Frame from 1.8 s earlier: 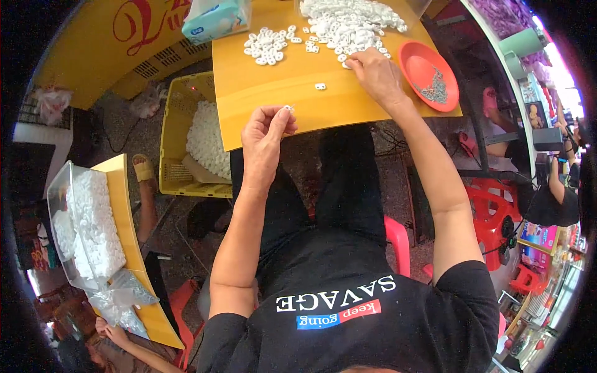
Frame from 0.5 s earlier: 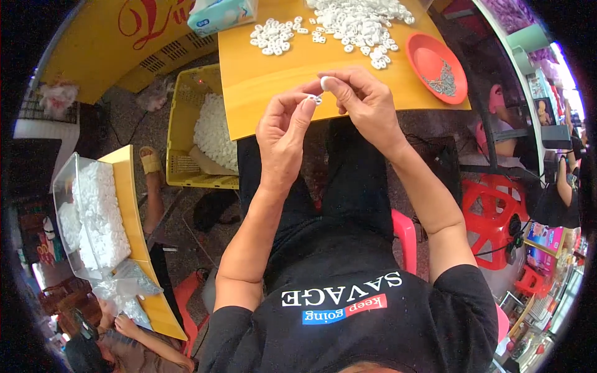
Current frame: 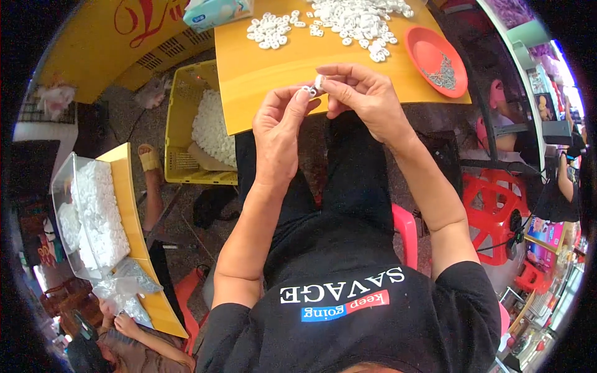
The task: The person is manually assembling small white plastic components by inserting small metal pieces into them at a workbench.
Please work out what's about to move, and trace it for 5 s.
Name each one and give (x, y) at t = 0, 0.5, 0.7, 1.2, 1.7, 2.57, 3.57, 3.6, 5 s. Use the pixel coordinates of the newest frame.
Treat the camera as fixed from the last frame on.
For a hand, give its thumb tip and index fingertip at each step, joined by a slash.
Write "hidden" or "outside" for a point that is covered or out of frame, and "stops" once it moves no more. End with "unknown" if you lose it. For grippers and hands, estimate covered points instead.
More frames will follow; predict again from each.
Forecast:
white rectangular two-hole plastic insert: (326, 69) (326, 69) (326, 69) (326, 69) (326, 69) (326, 69) (324, 69) (324, 70) (321, 87)
left hand: (303, 93)/(308, 89) (301, 89)/(306, 85) (307, 91)/(310, 91) (313, 91)/(314, 95) (309, 91)/(310, 92) (284, 98)/(301, 90) (289, 95)/(291, 90) (294, 95)/(296, 90) (316, 89)/(317, 84)
right hand: (329, 81)/(320, 73) (331, 84)/(329, 80) (336, 79)/(329, 76) (332, 85)/(326, 79) (321, 88)/(318, 83) (301, 96)/(291, 66) (327, 72)/(329, 64) (327, 73)/(329, 64) (375, 47)/(376, 47)

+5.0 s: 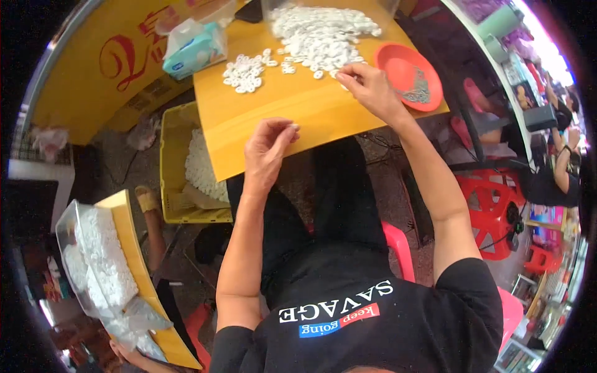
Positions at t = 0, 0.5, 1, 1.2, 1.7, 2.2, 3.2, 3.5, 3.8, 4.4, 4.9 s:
white rectangular two-hole plastic insert: (295, 126) (288, 133) (287, 135) (286, 136) (287, 136) (287, 134) (294, 109) (295, 109) stops
left hand: (290, 129)/(290, 123) (286, 136)/(284, 127) (284, 138)/(283, 129) (284, 138)/(283, 129) (285, 139)/(284, 131) (285, 136)/(285, 130) (296, 113)/(296, 110) (295, 113)/(295, 112) (299, 112)/(298, 113) (298, 115)/(297, 116) (297, 118)/(294, 121)
right hand: (341, 76)/(343, 75) (425, 59)/(425, 57) (401, 58)/(401, 58) (394, 59)/(398, 58) (394, 59)/(397, 58) (393, 60)/(395, 58) (316, 91)/(311, 92) (305, 101)/(299, 106) (308, 98)/(303, 106) (306, 100)/(303, 108) (304, 103)/(301, 111)

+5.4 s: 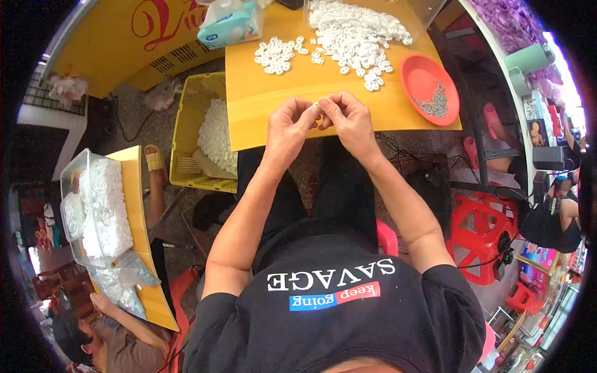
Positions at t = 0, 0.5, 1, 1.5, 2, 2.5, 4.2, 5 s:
white rectangular two-hole plastic insert: (316, 104) (322, 103) (325, 105) (312, 93) (301, 89) (299, 88) (314, 102) (304, 102)
white oval plastic shell: hidden hidden hidden hidden hidden (305, 55) (325, 95) (306, 99)
left hand: (316, 105)/(315, 109) (323, 105)/(322, 109) (325, 105)/(323, 110) (311, 96)/(310, 99) (300, 91)/(300, 93) (299, 90)/(299, 91) (314, 104)/(316, 106) (305, 106)/(306, 109)
right hand: (322, 100)/(324, 107) (328, 100)/(332, 102) (334, 101)/(339, 101) (321, 87)/(326, 90) (314, 52)/(317, 50) (307, 57)/(308, 61) (332, 100)/(324, 88) (314, 103)/(309, 94)

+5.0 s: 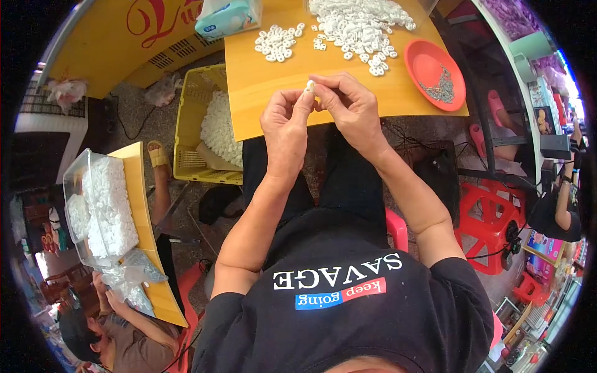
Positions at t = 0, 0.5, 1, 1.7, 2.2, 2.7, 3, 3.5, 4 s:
white rectangular two-hole plastic insert: (309, 89) (309, 87) (307, 95) (266, 93) hidden hidden hidden hidden hidden
white oval plastic shell: (311, 85) (311, 84) (307, 95) (266, 93) hidden hidden hidden hidden hidden
white oval plastic shell: hidden hidden (350, 56) (350, 56) (350, 56) (350, 56) (336, 67) (337, 52) (335, 64)
left hand: (310, 92)/(311, 95) (311, 90)/(312, 94) (300, 96)/(314, 85) (261, 95)/(270, 86) (211, 101)/(186, 94) (314, 86)/(316, 74) stops
right hand: (319, 89)/(313, 80) (321, 88)/(314, 78) (318, 92)/(313, 69) (295, 94)/(290, 75) (373, 67)/(369, 62) (357, 58)/(356, 52) (343, 70)/(342, 63) (352, 58)/(345, 53) (350, 66)/(348, 57)

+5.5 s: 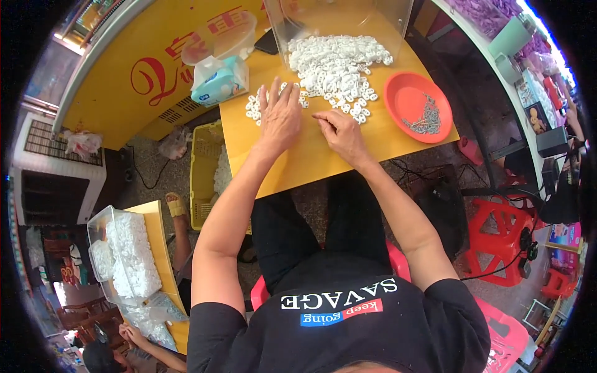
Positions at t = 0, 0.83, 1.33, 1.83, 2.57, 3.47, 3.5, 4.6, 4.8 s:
left hand: (299, 106)/(297, 88) (311, 116)/(309, 97) (299, 114)/(302, 103) (308, 109)/(311, 99) (291, 92)/(292, 88) (289, 88)/(288, 85) (289, 87)/(287, 84) (298, 92)/(295, 91) (305, 104)/(305, 102)
right hand: (322, 120)/(319, 115) (334, 110)/(329, 105) (335, 108)/(330, 102) (335, 108)/(330, 102) (332, 110)/(327, 105) stops

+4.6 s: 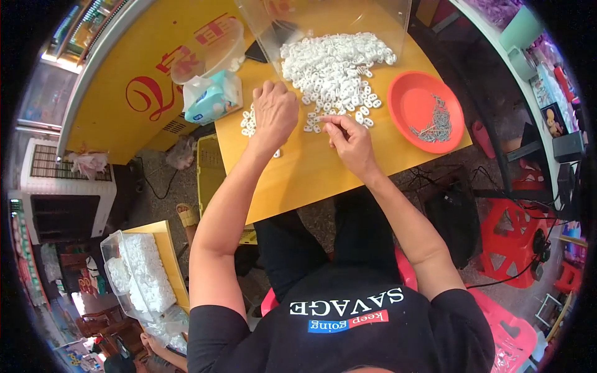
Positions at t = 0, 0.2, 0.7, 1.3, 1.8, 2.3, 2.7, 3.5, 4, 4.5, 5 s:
left hand: (295, 102)/(291, 101) (302, 116)/(302, 113) (288, 112)/(292, 103) (294, 102)/(297, 95) (290, 106)/(291, 101) (303, 99)/(303, 94) (302, 100)/(299, 99) (298, 108)/(305, 102) (306, 105)/(308, 98) (310, 97)/(307, 94) (295, 101)/(296, 95)

